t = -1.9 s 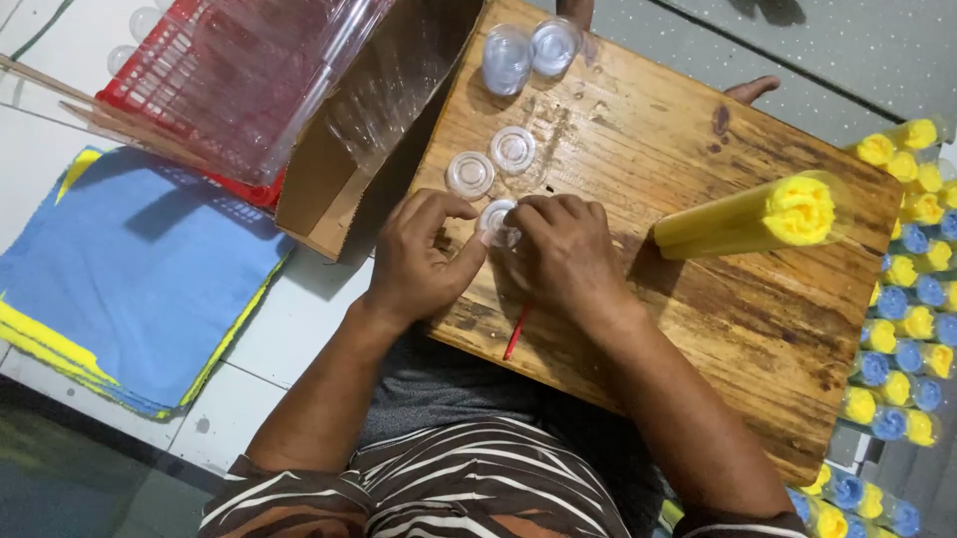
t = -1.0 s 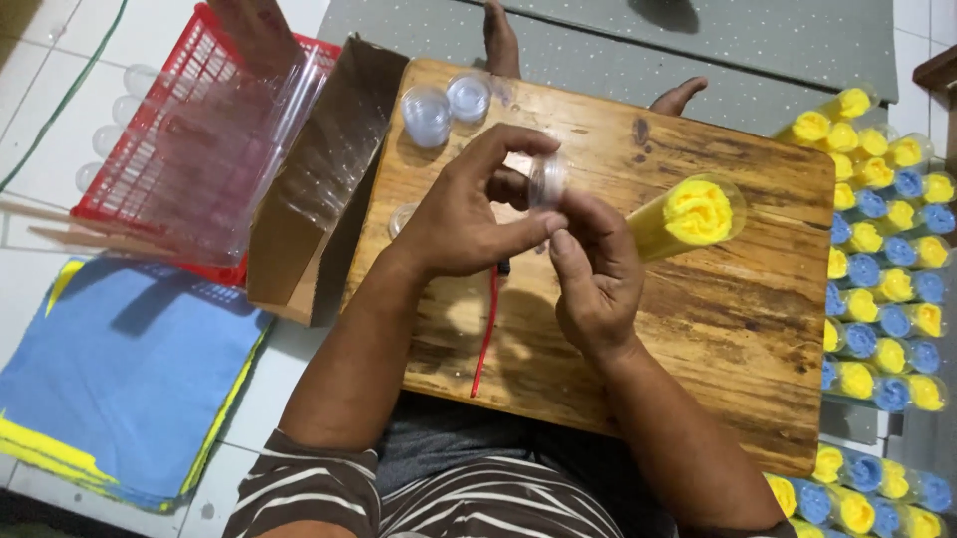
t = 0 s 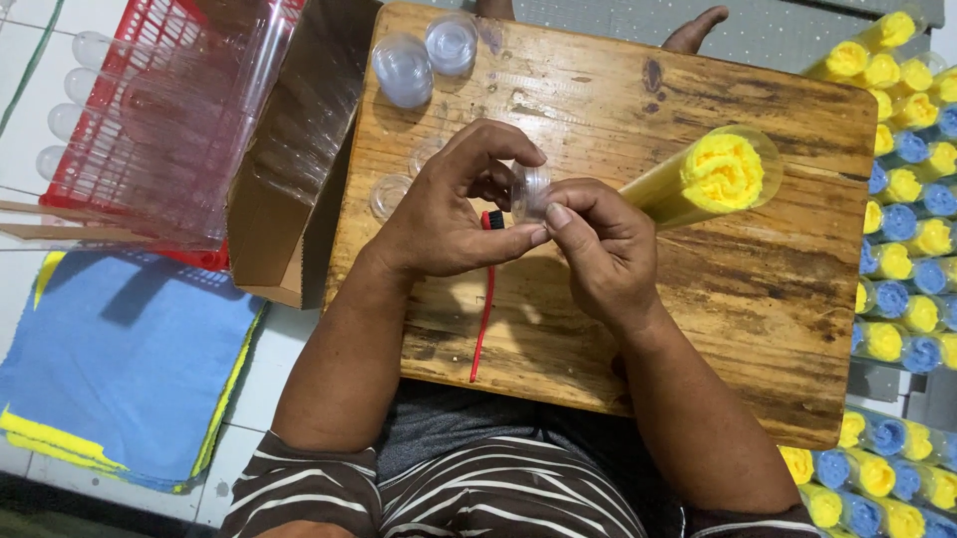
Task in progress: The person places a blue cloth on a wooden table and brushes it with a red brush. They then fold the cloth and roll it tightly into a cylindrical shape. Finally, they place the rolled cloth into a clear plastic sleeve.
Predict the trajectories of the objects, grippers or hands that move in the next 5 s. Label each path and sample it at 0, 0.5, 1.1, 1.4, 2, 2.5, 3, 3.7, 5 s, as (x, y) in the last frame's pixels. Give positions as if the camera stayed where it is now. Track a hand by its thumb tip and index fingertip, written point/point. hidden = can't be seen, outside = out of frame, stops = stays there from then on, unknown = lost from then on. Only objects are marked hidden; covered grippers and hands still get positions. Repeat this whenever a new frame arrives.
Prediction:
small stack of clear plastic lids: (529, 193) (531, 196) (532, 204) (533, 204) (494, 196) (531, 231) (550, 232) stops
single clear plastic lid: hidden hidden hidden hidden (552, 217) (557, 210) (548, 211) (539, 188) (746, 181)
clear tube with rolled yellow cloth: (692, 184) (692, 184) (692, 184) (692, 184) (692, 184) (692, 184) (692, 184) (692, 184) (722, 190)
left hand: (544, 229)/(534, 160) (547, 232)/(537, 164) (541, 240)/(538, 174) (543, 243)/(540, 176) (514, 224)/(506, 166) (526, 263)/(538, 200) (491, 160)/(513, 171) (536, 194)/(544, 204) (767, 245)/(796, 130)
right hand: (556, 209)/(546, 212) (555, 208)/(546, 217) (558, 218)/(548, 227) (561, 219)/(549, 228) (587, 212)/(579, 216) (577, 211)/(567, 216) (572, 214)/(555, 212) (567, 233)/(557, 161) (766, 222)/(814, 134)

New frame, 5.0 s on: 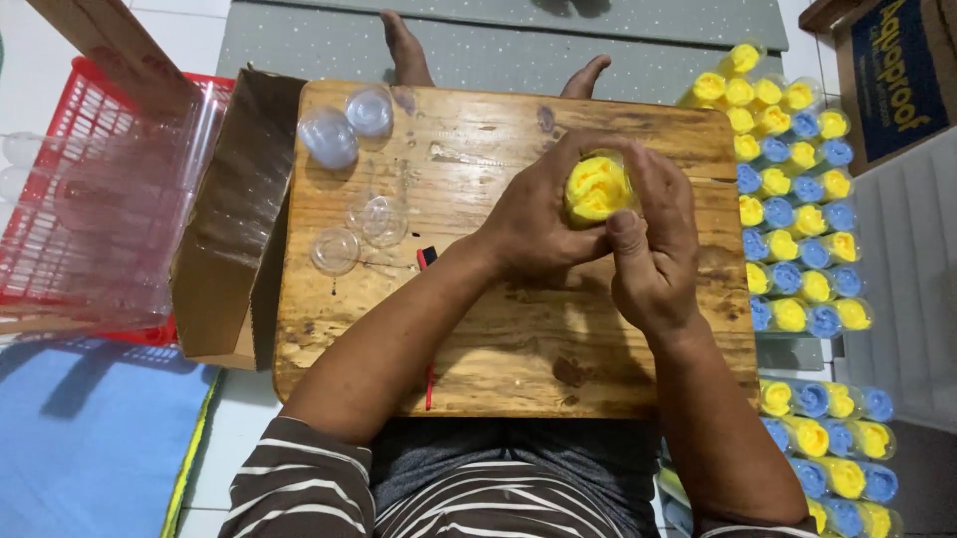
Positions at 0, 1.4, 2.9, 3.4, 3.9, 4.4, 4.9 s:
single clear plastic lid: (600, 185) (589, 197) outside outside outside outside outside
clear tube with rolled yellow cloth: (597, 197) (589, 207) outside outside outside outside outside
left hand: (631, 235)/(629, 143) (619, 230)/(600, 159) outside (852, 533)/(898, 526) (821, 527)/(833, 507) outside/(842, 520) outside/(848, 512)
right hand: (616, 213)/(632, 143) (569, 228)/(624, 145) outside outside outside (852, 537)/outside outside

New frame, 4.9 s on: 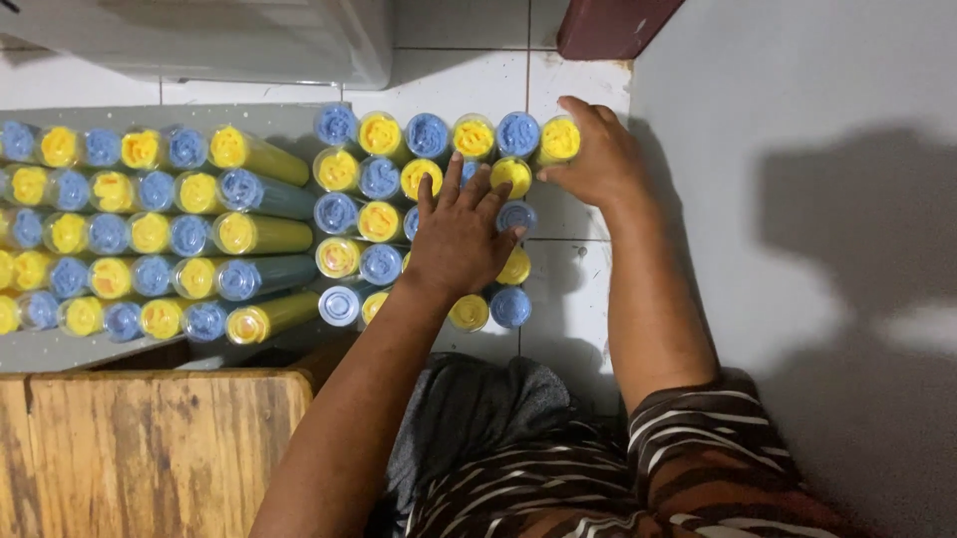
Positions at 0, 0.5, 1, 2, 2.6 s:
single clear plastic lid: (559, 139) (380, 277) hidden hidden hidden
clear tube with rolled yellow cloth: (555, 145) (357, 312) stops
left hand: (521, 229)/(502, 183) (335, 375)/(285, 334) outside outside outside
right hand: (552, 179)/(566, 102) (286, 337)/(216, 294) outside outside outside

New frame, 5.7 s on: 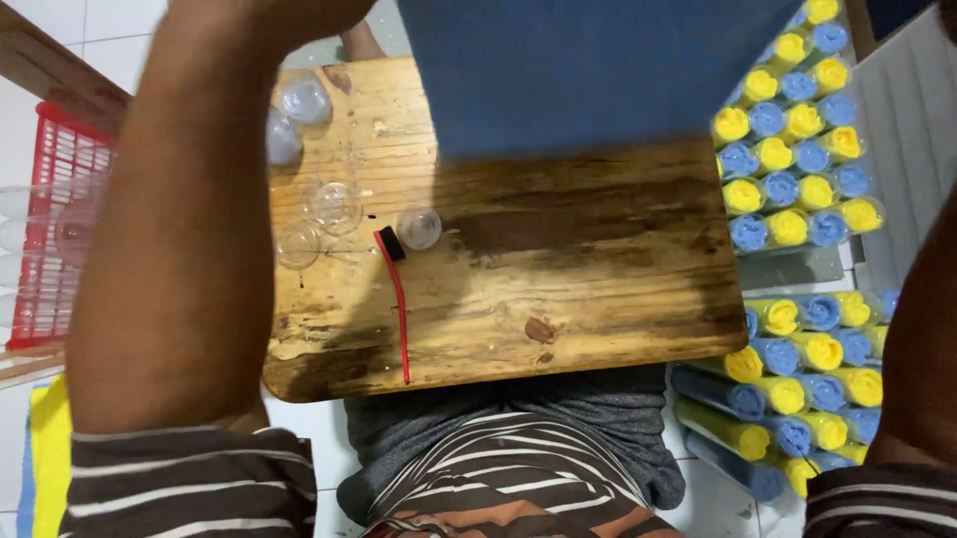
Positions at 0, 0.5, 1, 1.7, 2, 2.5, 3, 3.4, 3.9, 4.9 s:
blue cloth: (583, 52) (573, 155) (550, 185) stops
red brush with black bristles: (399, 299) (399, 299) (399, 299) (399, 299) (399, 299) (317, 326) (470, 279) (559, 282) (486, 323) (744, 302)
left hand: (441, 28)/(432, 18) (478, 284)/(485, 268) (469, 322)/(469, 308) (415, 241)/(408, 202) (414, 260)/(380, 252) (358, 309)/(342, 326) (485, 302)/(485, 296) (425, 236)/(419, 209) (465, 318)/(456, 289) (465, 323)/(460, 277)

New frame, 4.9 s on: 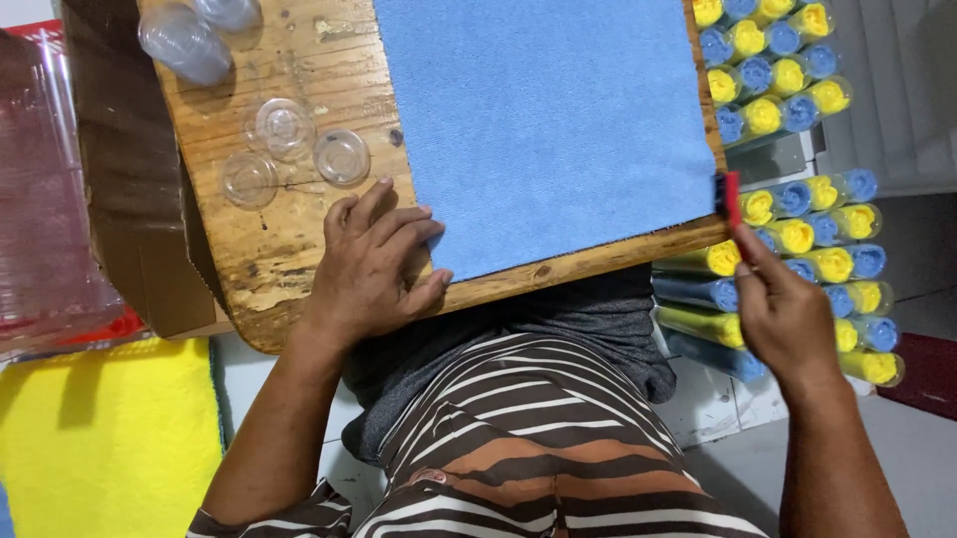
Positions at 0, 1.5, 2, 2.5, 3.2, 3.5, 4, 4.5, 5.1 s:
red brush with black bristles: (736, 227) outside (450, 239) (610, 231) (429, 224) (596, 195) (534, 195) (617, 170) (453, 197)
left hand: (446, 278)/(435, 228) (414, 51)/(412, 18) (437, 245)/(420, 216) (432, 245)/(421, 232) (432, 249)/(424, 214) (431, 245)/(423, 211) (433, 231)/(427, 197) (433, 236)/(422, 196) (433, 225)/(425, 185)
right hand: (744, 272)/(740, 226) outside (506, 282)/(465, 239) (627, 281)/(611, 226) (488, 265)/(455, 223) (619, 255)/(601, 205) (560, 242)/(543, 200) (638, 220)/(616, 174) (502, 228)/(470, 199)

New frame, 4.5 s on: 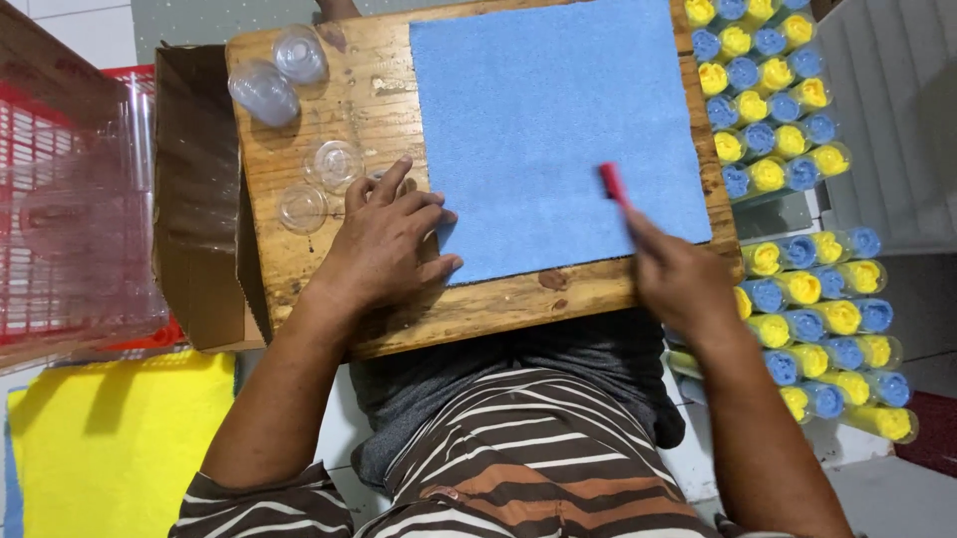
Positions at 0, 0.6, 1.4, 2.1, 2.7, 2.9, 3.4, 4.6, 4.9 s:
red brush with black bristles: (621, 202) (476, 212) (621, 158) (677, 158) (472, 171) (551, 161) (651, 128) (486, 155) (490, 145)
left hand: (455, 259)/(447, 224) (456, 250)/(450, 214) (458, 230)/(451, 193) (455, 222)/(447, 185) (455, 210)/(446, 175) (455, 208)/(447, 174) (450, 204)/(447, 168) (453, 202)/(445, 162) (450, 198)/(446, 159)
right hand: (641, 250)/(621, 210) (518, 252)/(491, 226) (634, 216)/(621, 173) (690, 209)/(676, 169) (507, 214)/(483, 186) (575, 199)/(552, 168) (656, 186)/(649, 139) (517, 202)/(490, 163) (525, 188)/(494, 153)

